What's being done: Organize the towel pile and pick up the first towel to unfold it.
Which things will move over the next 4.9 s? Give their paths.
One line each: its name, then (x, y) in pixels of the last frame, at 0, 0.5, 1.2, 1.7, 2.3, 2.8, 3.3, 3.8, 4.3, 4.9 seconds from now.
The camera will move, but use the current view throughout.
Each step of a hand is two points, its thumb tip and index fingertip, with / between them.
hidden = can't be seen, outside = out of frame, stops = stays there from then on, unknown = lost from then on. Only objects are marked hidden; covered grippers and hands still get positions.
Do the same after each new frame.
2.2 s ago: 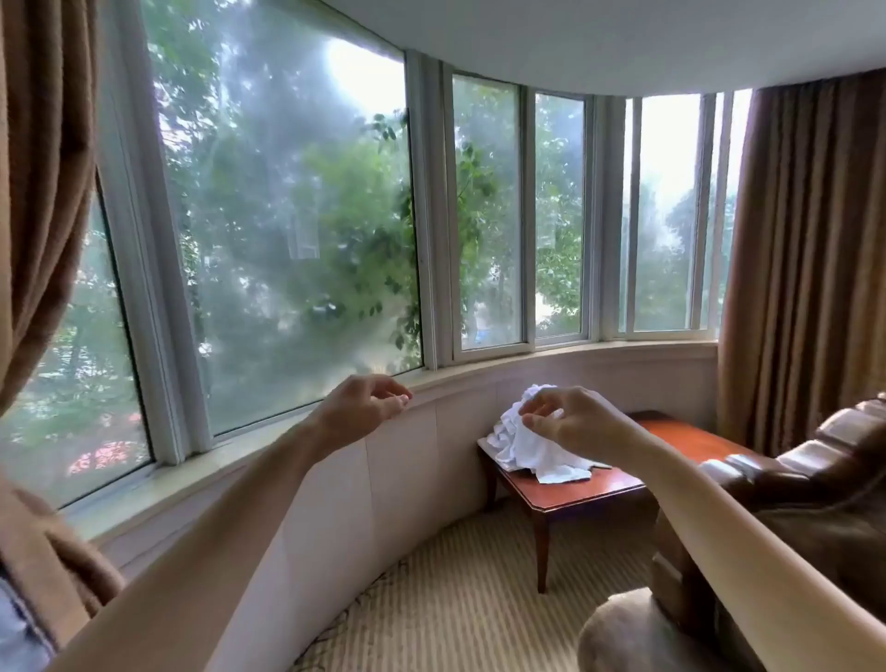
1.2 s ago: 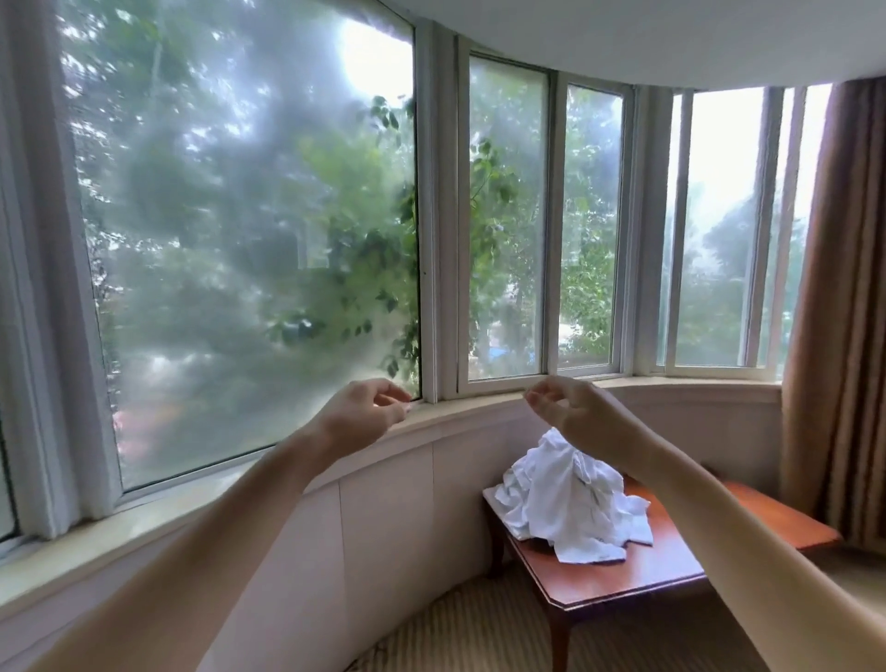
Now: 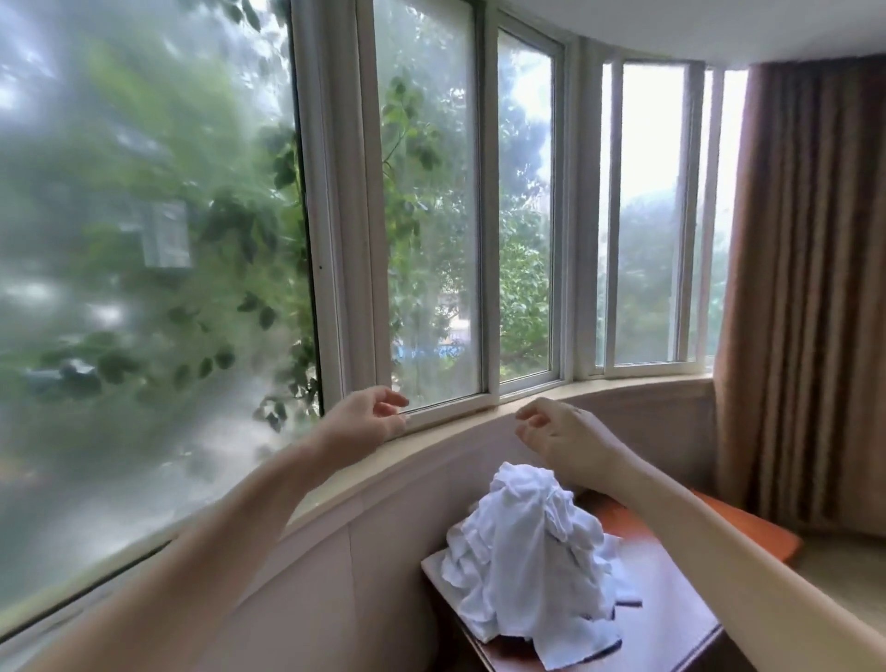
heap of crumpled white towels: (533, 557) (533, 557) (533, 557) (533, 557) (533, 557) (533, 557) (517, 547) (522, 553) (603, 479) (624, 532)
left hand: (407, 414)/(410, 403) (519, 408)/(520, 403) (558, 443)/(566, 440) (518, 430)/(523, 429) (511, 466)/(509, 469) (532, 490)/(504, 480) (523, 500)/(481, 511) (517, 539)/(505, 545) (599, 443)/(593, 455) (607, 502)/(589, 508)
right hand: (515, 423)/(513, 421) (620, 392)/(614, 385) (649, 450)/(641, 449) (602, 418)/(597, 417) (564, 440)/(559, 439) (549, 472)/(540, 464) (539, 497)/(537, 499) (546, 488)/(539, 495) (614, 431)/(603, 442) (636, 479)/(631, 484)

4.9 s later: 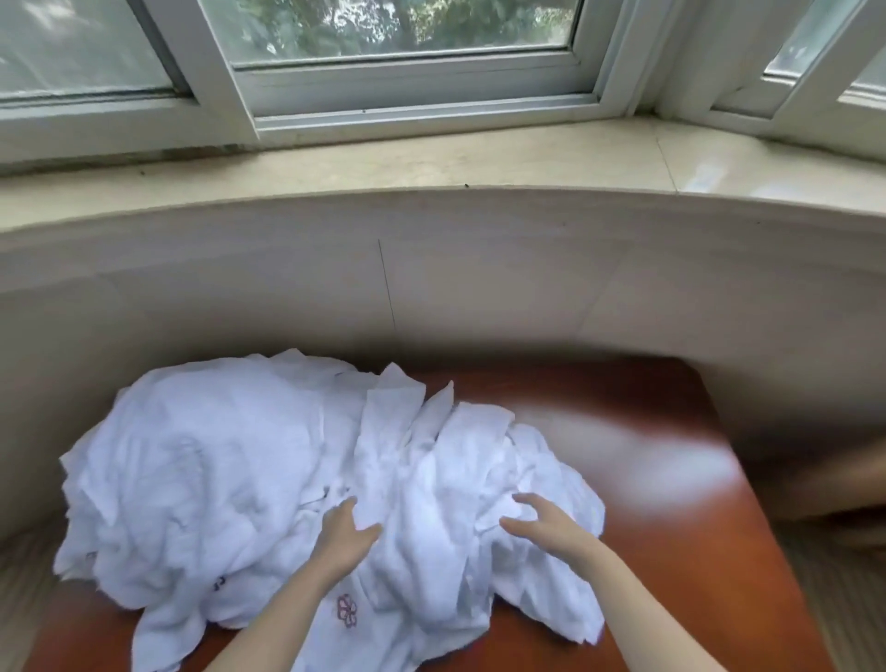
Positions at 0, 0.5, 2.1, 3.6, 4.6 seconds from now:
large white terry towel bundle: (201, 471) (201, 471) (458, 455) (564, 476) (564, 476)
bunch of white towels with purple flower: hidden hidden (174, 501) (251, 483) (323, 442)
left hand: (377, 527)/(353, 498) (150, 564)/(125, 564) (351, 475)/(376, 489) (231, 506)/(174, 473) (295, 448)/(296, 449)
right hand: (498, 520)/(510, 493) (346, 503)/(363, 483) (480, 441)/(489, 439) (349, 535)/(347, 469) (372, 411)/(382, 425)

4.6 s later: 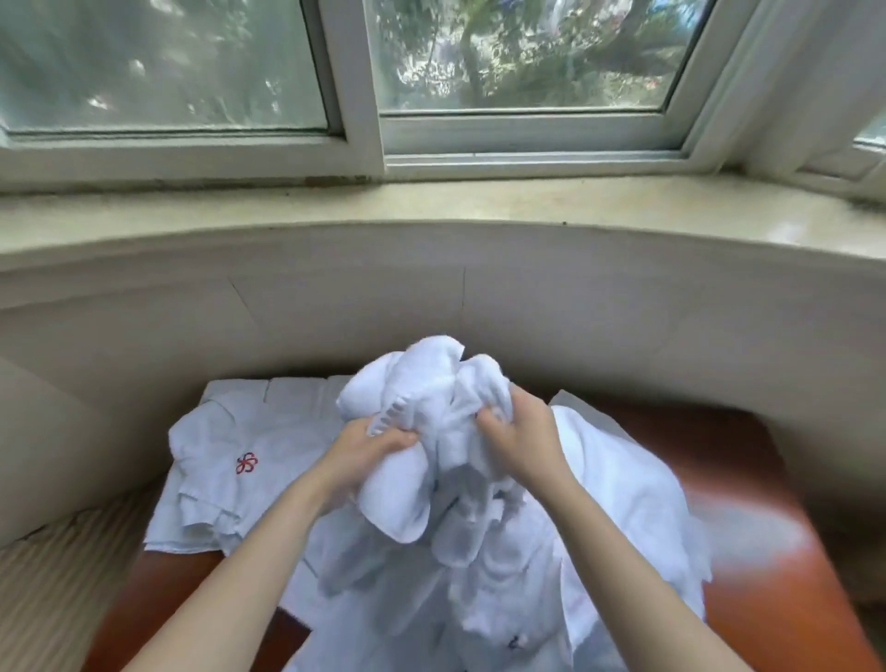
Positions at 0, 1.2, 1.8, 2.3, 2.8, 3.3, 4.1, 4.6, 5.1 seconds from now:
bunch of white towels with purple flower: (429, 436) (557, 499) (580, 510) (580, 510) (580, 510) hidden hidden hidden hidden
bunch of white towels with red flower: (270, 471) (270, 471) (270, 471) (309, 484) (366, 531) (518, 503) (636, 477) (605, 469) hidden
left hand: (413, 436)/(414, 437) (502, 541)/(498, 531) (280, 522)/(268, 465) (283, 509)/(267, 507) (362, 579)/(378, 549) (433, 468)/(444, 441) (580, 557)/(589, 519) (328, 539)/(342, 525) (243, 508)/(217, 467)
right hand: (487, 410)/(496, 423) (607, 512)/(608, 478) (379, 618)/(376, 544) (395, 606)/(383, 592) (418, 525)/(433, 519) (503, 459)/(550, 463) (648, 555)/(647, 473) (451, 485)/(442, 439) (307, 576)/(337, 538)

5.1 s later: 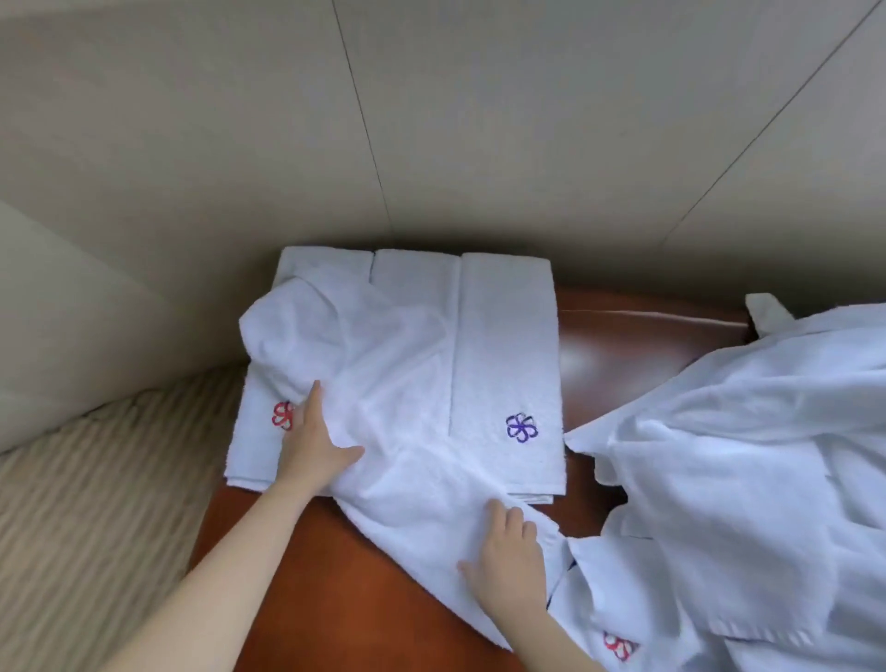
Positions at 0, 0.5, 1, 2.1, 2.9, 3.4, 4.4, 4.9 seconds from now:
white hand towel with flower emblem: (395, 443) (424, 506) outside outside outside outside outside (554, 456)
left hand: (359, 445)/(314, 381) (403, 543)/(440, 510) unknown
right hand: (461, 552)/(494, 497) (519, 554)/(528, 550) unknown

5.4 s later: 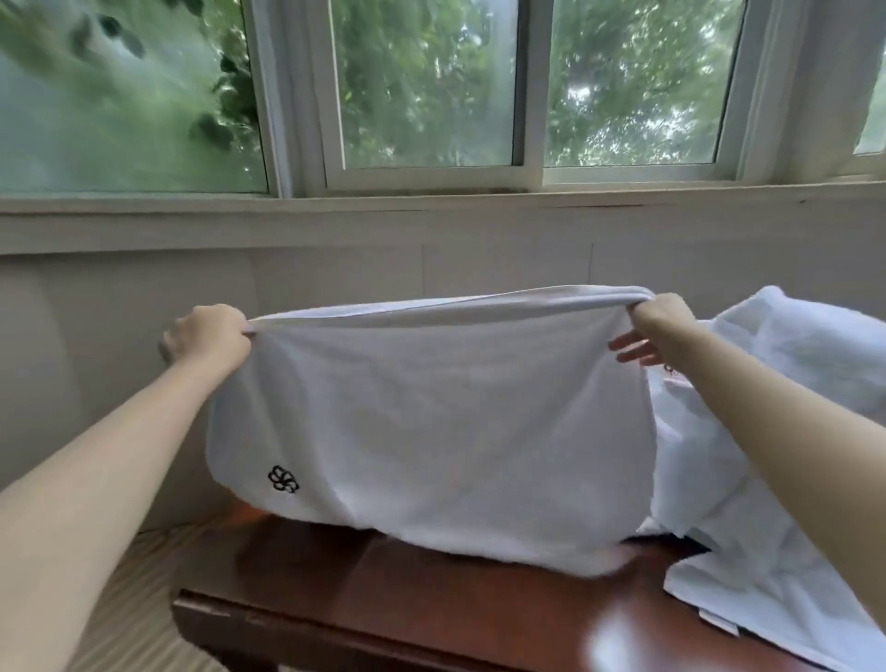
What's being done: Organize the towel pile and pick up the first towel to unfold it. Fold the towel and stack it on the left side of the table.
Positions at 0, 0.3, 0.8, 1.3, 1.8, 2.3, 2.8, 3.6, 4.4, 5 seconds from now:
heap of crumpled white towels: (775, 457) (775, 457) (770, 471) (793, 469) (783, 449) (789, 447) (783, 442) (775, 432) (704, 411) (704, 411)
white hand towel with flower emblem: (443, 423) (447, 412) (445, 541) (445, 541) (445, 541) (469, 542) (450, 551) (430, 565) (484, 573) (480, 633)
left hand: (231, 335)/(236, 338) (257, 340)/(264, 337) (578, 490)/(579, 444) (736, 488)/(667, 405) (752, 511)/(702, 430) (680, 503)/(677, 480) (679, 541)/(681, 543) (555, 543)/(566, 516) (458, 573)/(458, 576) (377, 531)/(376, 519)
right hand: (637, 310)/(624, 320) (635, 356)/(616, 351) (705, 512)/(703, 521) (839, 605)/(829, 571) (812, 528)/(813, 526) (770, 529)/(796, 444) (771, 502)/(796, 439) (612, 469)/(613, 450) (652, 537)/(640, 519) (562, 501)/(567, 494)

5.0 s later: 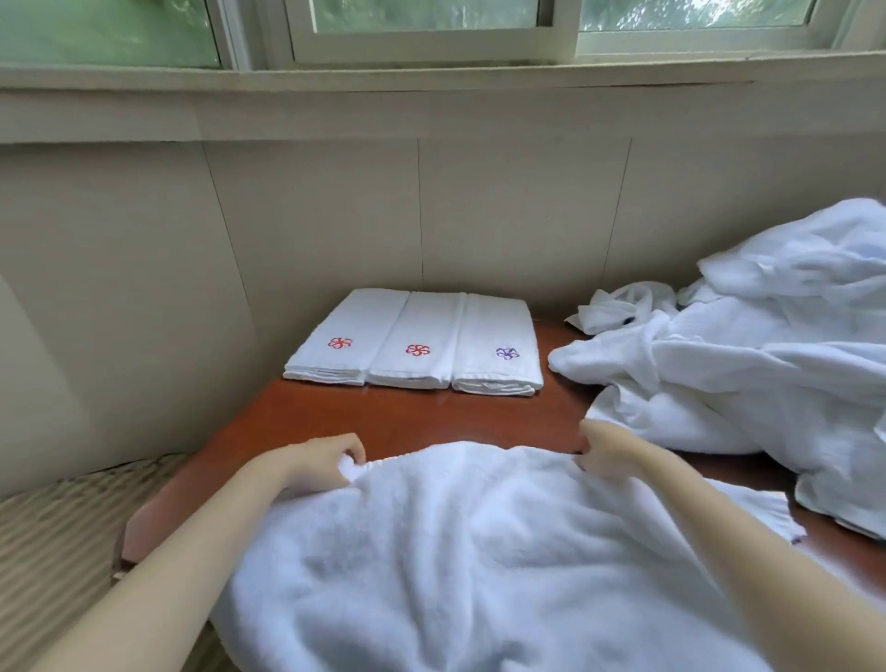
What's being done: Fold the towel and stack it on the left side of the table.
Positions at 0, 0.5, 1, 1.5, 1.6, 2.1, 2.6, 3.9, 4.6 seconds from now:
white hand towel with flower emblem: (478, 561) (472, 492) (471, 545) (483, 540) (483, 538) (468, 536) (486, 509) (494, 545) (503, 548)
left hand: (361, 488)/(361, 473) (298, 381)/(285, 346) (364, 467)/(341, 480) (381, 420)/(371, 409) (372, 419)/(375, 394) (347, 384)/(356, 377) (354, 324)/(364, 310) (272, 488)/(262, 460) (417, 440)/(415, 431)
right hand: (580, 454)/(586, 447) (638, 418)/(632, 387) (561, 494)/(593, 533) (580, 468)/(596, 491) (586, 440)/(592, 446) (556, 490)/(534, 460) (610, 434)/(607, 428) (699, 527)/(678, 498) (799, 554)/(778, 530)

